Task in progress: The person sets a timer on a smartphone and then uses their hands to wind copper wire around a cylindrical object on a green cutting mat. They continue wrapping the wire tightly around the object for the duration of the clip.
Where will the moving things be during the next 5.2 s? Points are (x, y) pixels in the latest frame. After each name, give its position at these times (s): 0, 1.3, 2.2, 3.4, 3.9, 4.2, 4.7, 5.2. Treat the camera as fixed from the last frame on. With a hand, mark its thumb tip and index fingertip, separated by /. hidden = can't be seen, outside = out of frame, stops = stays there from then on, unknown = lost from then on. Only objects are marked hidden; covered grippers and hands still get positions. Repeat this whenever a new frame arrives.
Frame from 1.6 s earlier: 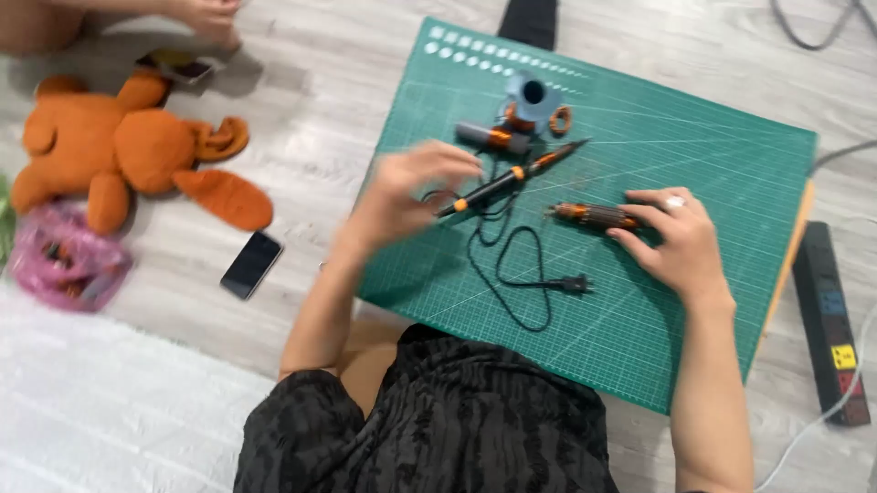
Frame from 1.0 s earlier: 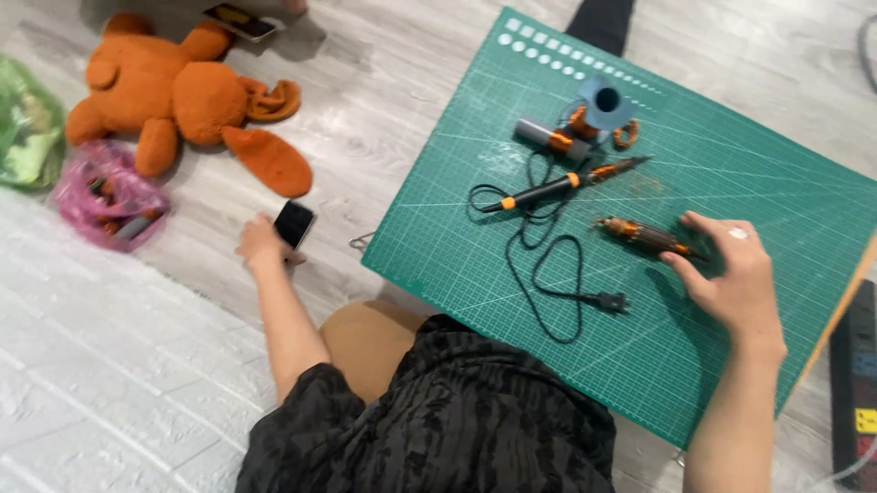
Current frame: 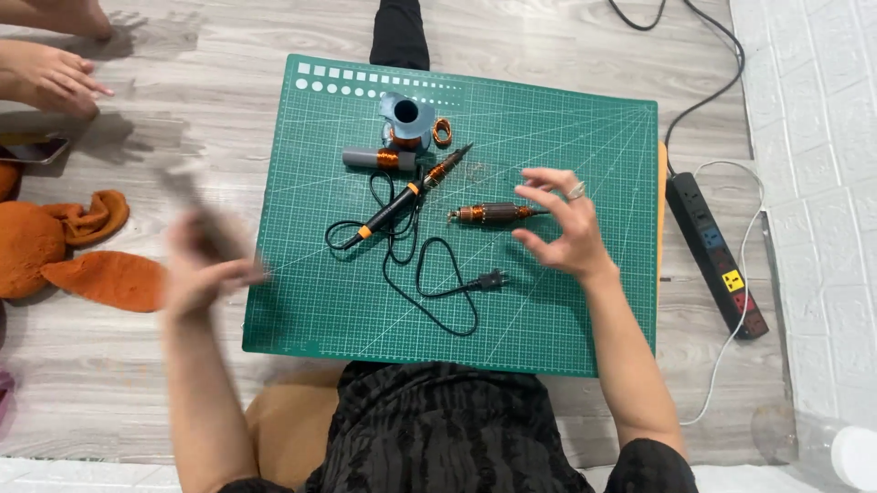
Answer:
black smartphone with light edges: (212, 236) (505, 203) (518, 217) (515, 207) (517, 208) (482, 181) (135, 205) (203, 300)
left hand: (262, 263)/(223, 231) (487, 250)/(498, 172) (487, 264)/(511, 186) (485, 246)/(506, 175) (491, 261)/(508, 170) (411, 159)/(481, 150) (35, 200)/(59, 134) (153, 277)/(203, 272)
right hand: (507, 232)/(512, 187) (502, 247)/(507, 191) (529, 196)/(529, 231) (530, 220)/(522, 199) (541, 217)/(521, 187) (561, 206)/(520, 186) (558, 206)/(527, 197) (562, 203)/(528, 195)

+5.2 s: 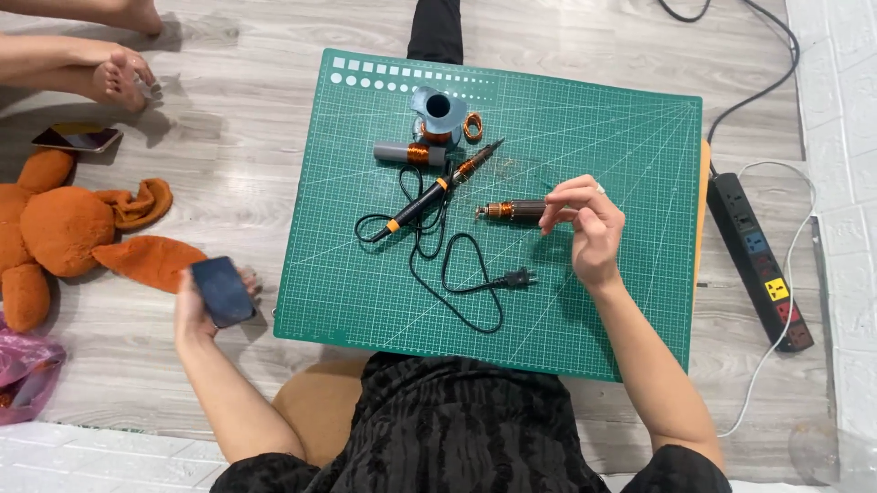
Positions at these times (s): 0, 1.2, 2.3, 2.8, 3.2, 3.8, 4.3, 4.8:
cylindrical motor armature with copper windings: (519, 211) (519, 211) (519, 211) (532, 209) (540, 213) (523, 193) (513, 199) (513, 220)
left hand: (178, 267)/(225, 264) (256, 288)/(214, 278) (237, 257)/(180, 232) (506, 226)/(539, 212) (531, 219)/(540, 198) (518, 200)/(521, 176) (504, 201)/(511, 152) (506, 221)/(535, 174)
right hand: (583, 206)/(547, 197) (566, 209)/(544, 202) (565, 201)/(573, 162) (560, 195)/(564, 170) (540, 216)/(545, 196) (547, 213)/(574, 159) (559, 208)/(561, 187) (560, 206)/(559, 184)

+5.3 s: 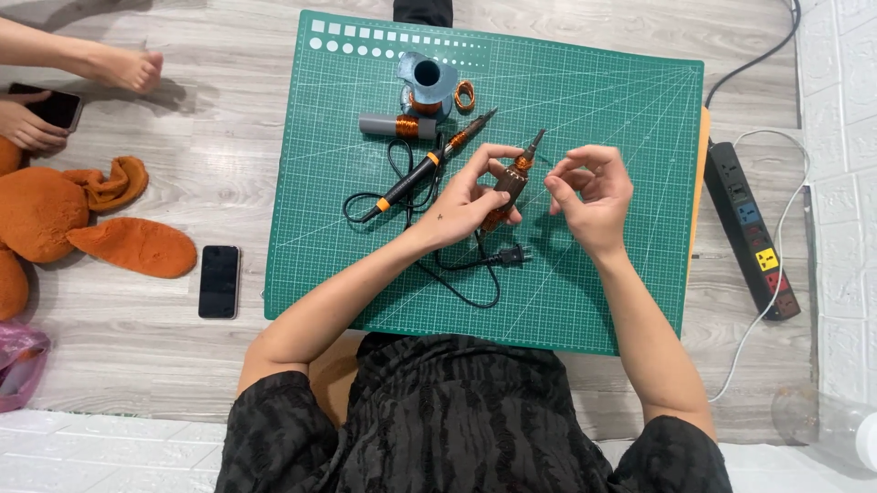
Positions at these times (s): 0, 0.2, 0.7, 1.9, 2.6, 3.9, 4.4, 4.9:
cylindrical motor armature with copper windings: (506, 193) (505, 197) (485, 188) (477, 181) (474, 180) (467, 168) (480, 186) (484, 187)
left hand: (499, 193)/(520, 149) (502, 188)/(521, 155) (489, 161)/(496, 153) (478, 150)/(496, 158) (479, 149)/(496, 160) (477, 157)/(495, 159) (500, 176)/(508, 166) (503, 175)/(511, 165)
right hand: (547, 175)/(569, 156) (551, 172)/(548, 167) (527, 191)/(510, 183) (520, 207)/(497, 203) (506, 228)/(485, 230) (541, 202)/(515, 174) (501, 205)/(499, 192) (486, 222)/(494, 208)

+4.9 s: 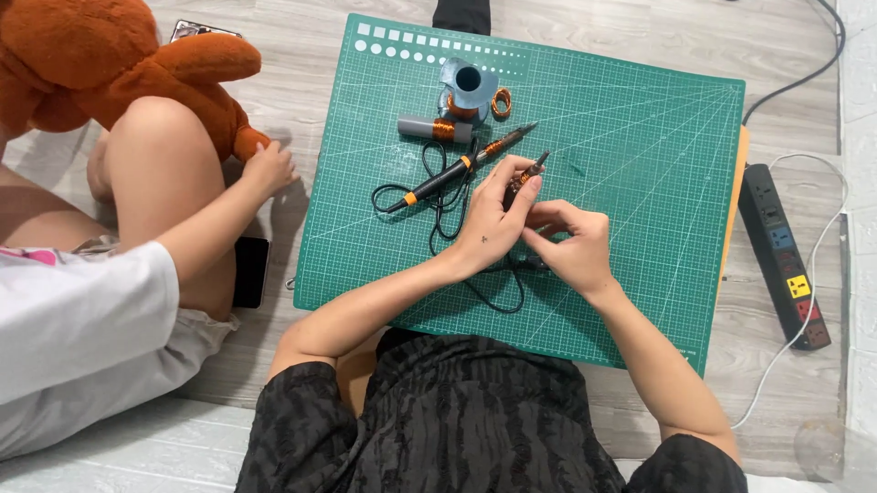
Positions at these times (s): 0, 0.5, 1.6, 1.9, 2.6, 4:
cylindrical motor armature with copper windings: (517, 190) (521, 202) (508, 183) (506, 184) (499, 171) (488, 174)
left hand: (536, 180)/(545, 171) (537, 185)/(546, 189) (517, 160)/(530, 179) (509, 156)/(536, 160) (512, 157)/(531, 157) (490, 149)/(514, 154)
right hand: (515, 226)/(525, 212) (564, 199)/(544, 197) (550, 228)/(535, 221) (574, 204)/(556, 192) (558, 210)/(539, 199) (550, 217)/(532, 205)

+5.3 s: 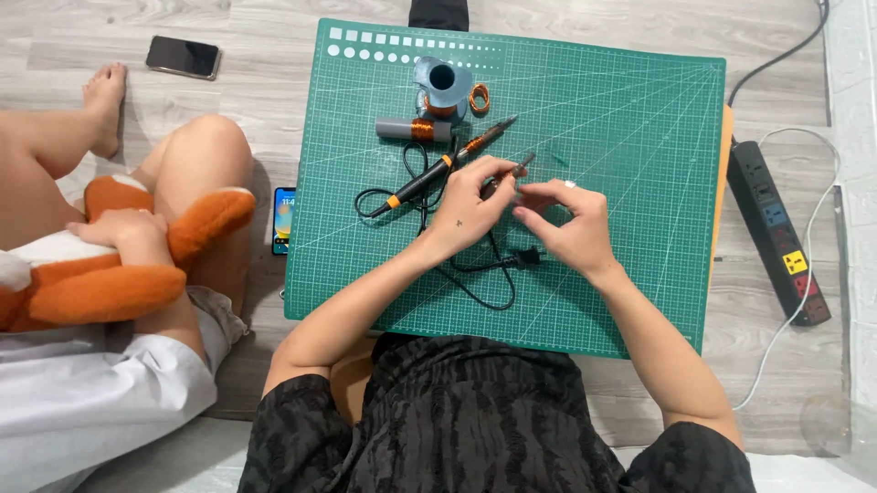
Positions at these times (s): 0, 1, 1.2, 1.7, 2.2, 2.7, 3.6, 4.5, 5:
cylindrical motor armature with copper windings: (493, 188) (511, 213) (509, 218) (492, 187) (502, 207) (503, 206) (493, 186) stops
left hand: (512, 179)/(522, 170) (524, 211)/(530, 201) (530, 226)/(537, 218) (512, 178)/(521, 163) (522, 204)/(537, 196) (524, 203)/(539, 197) (497, 168)/(511, 159) (526, 183)/(520, 160) (521, 188)/(522, 172)
right hand: (521, 211)/(520, 191) (536, 210)/(533, 205) (536, 216)/(537, 210) (538, 209)/(523, 204) (539, 216)/(527, 215) (545, 203)/(542, 194) (551, 198)/(538, 191) (551, 204)/(534, 194) (565, 189)/(547, 182)

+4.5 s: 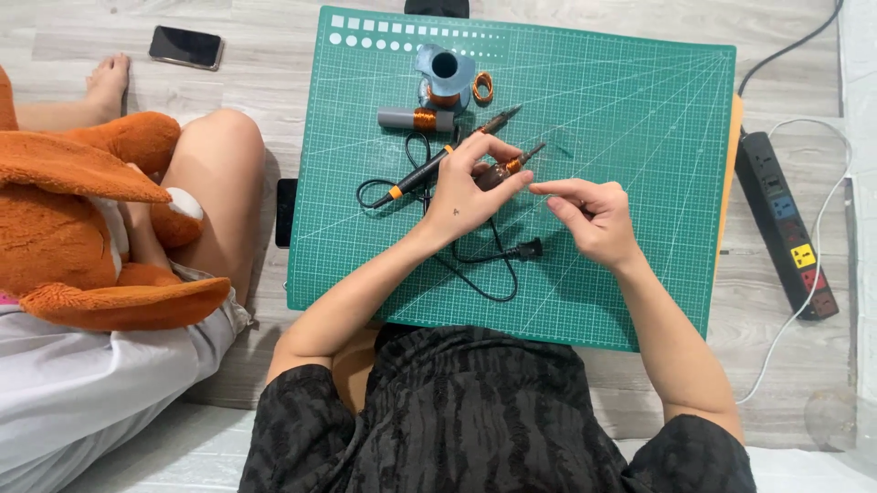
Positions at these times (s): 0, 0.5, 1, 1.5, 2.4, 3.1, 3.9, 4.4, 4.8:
cylindrical motor armature with copper windings: (492, 178) (492, 184) (472, 164) (477, 159) (546, 167) (553, 190) (505, 176) (478, 156) (440, 132)
left hand: (527, 176)/(521, 153) (522, 181)/(523, 165) (485, 132)/(491, 129) (457, 112)/(483, 111) (529, 182)/(495, 96) (544, 186)/(559, 173) (533, 179)/(533, 146) (510, 153)/(496, 132) (468, 123)/(452, 101)
right hand: (553, 197)/(535, 188) (567, 182)/(548, 175) (564, 175)/(552, 165) (560, 204)/(549, 207) (556, 185)/(565, 156) (536, 207)/(549, 156) (558, 171)/(568, 153) (601, 145)/(616, 150) (578, 170)/(556, 162)

